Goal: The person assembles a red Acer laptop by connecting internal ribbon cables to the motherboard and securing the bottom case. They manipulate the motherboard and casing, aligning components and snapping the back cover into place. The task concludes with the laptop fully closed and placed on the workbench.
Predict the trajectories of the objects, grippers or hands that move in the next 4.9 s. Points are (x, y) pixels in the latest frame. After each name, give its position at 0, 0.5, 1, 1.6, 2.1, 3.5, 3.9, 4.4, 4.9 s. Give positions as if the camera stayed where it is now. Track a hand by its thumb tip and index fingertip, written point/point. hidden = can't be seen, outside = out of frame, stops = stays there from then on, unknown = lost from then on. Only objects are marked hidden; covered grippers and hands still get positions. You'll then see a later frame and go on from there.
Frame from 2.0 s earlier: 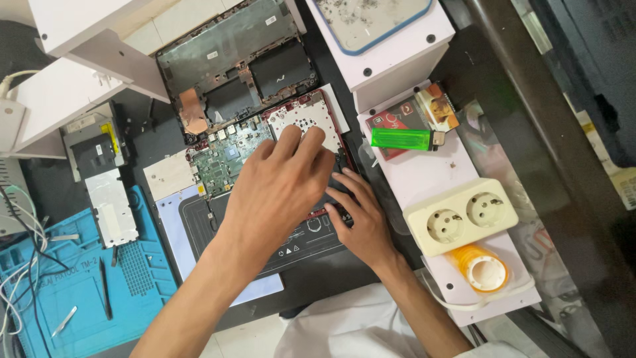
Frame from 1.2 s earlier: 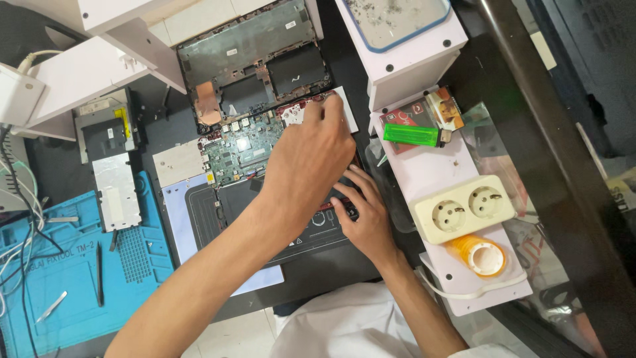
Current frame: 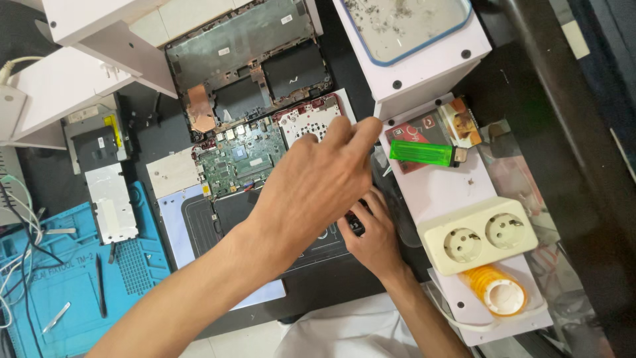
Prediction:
black precision screwdriver: hidden hidden hidden hidden hidden (137, 290) (120, 290) stops
left hand: (339, 174)/(331, 172) (351, 176)/(348, 170) (348, 167)/(345, 161) (335, 169)/(332, 170) (339, 169)/(336, 167) (188, 284)/(173, 287) (180, 282)/(166, 278) (132, 231)/(72, 232) (154, 186)/(121, 175)
right hand: (340, 215)/(342, 200) (341, 217)/(344, 204) (340, 220)/(342, 206) (340, 220)/(344, 206) (343, 223)/(345, 208) (322, 229)/(327, 196) (316, 227)/(322, 197) (320, 221)/(325, 197) (315, 213)/(315, 194)

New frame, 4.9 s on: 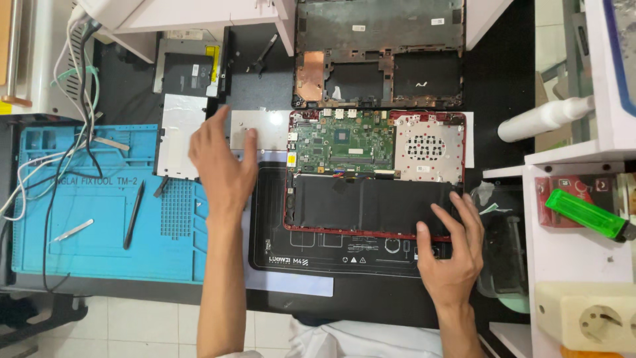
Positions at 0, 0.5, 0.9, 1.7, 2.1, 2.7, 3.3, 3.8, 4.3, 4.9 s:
black laptop bottom case: (380, 52) (378, 49) (379, 47) (390, 35) (387, 48) (382, 101) (374, 142) (373, 157) (374, 156) (364, 166)
left hand: (250, 132)/(223, 108) (300, 98)/(290, 84) (290, 93)/(289, 81) (277, 91)/(276, 73) (271, 111)/(256, 67) (266, 145)/(263, 108) (257, 151)/(261, 115) (263, 163)/(276, 127) (274, 150)/(274, 109) (265, 141)/(261, 108)
right hand: (421, 221)/(435, 203) (456, 102)/(483, 74) (461, 91)/(480, 66) (512, 62)/(519, 38) (520, 61)/(524, 28) (511, 90)/(505, 64) (476, 137)/(489, 134) (493, 155)/(486, 130) (456, 156)/(466, 116) (448, 161)/(460, 112)

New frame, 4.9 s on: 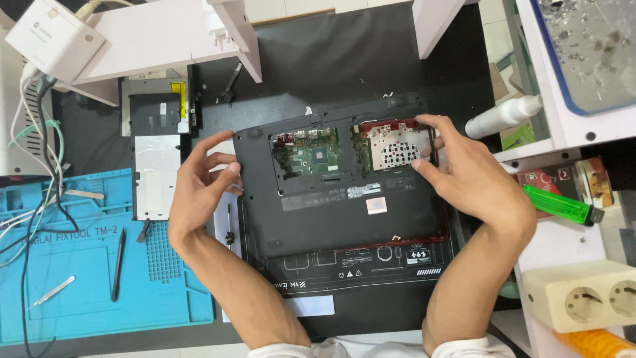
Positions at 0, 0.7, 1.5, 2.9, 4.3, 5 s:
black laptop bottom case: (340, 181) (342, 231) (330, 230) stops
left hand: (240, 167)/(232, 135) (258, 192)/(259, 175) (281, 129)/(288, 106) (260, 145)/(261, 126) (266, 151)/(266, 136) (262, 150)/(258, 144)
right hand: (418, 167)/(423, 119) (400, 148)/(403, 122) (306, 145)/(308, 112) (291, 159)/(278, 139) (301, 161)/(277, 152) (303, 162)/(280, 153)

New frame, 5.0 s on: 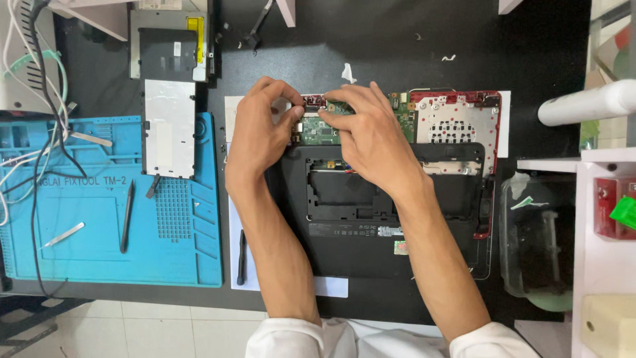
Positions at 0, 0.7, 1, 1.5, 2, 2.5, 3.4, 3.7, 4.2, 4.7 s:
right hand: (349, 130)/(322, 115) (347, 128)/(319, 112) (347, 128)/(319, 109) (347, 127)/(319, 102) (345, 127)/(320, 106) (344, 128)/(321, 115) stops

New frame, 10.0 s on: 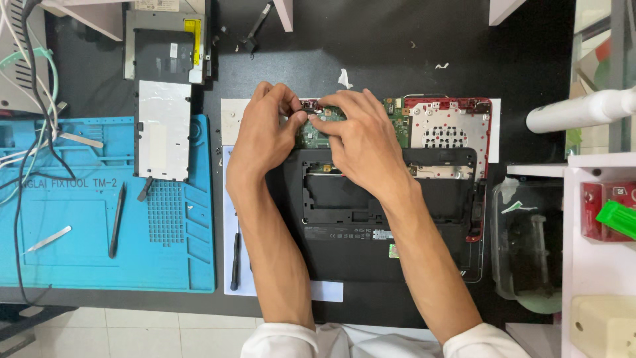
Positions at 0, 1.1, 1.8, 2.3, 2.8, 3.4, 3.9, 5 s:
thin white antenna wire: (423, 95) (423, 95) (423, 95) (423, 95) (423, 95) (429, 90) (434, 92) (447, 81)
left hand: (303, 115)/(294, 109) (300, 114)/(294, 103) (292, 108)/(292, 98) (297, 112)/(297, 99) (307, 112)/(302, 96) (307, 111)/(308, 98) stops
right hand: (333, 131)/(314, 121) (342, 128)/(325, 114) (341, 131)/(321, 116) (340, 135)/(316, 123) (350, 119)/(332, 102) (459, 98)/(450, 90) (458, 95)/(457, 92) (464, 86)/(468, 80)

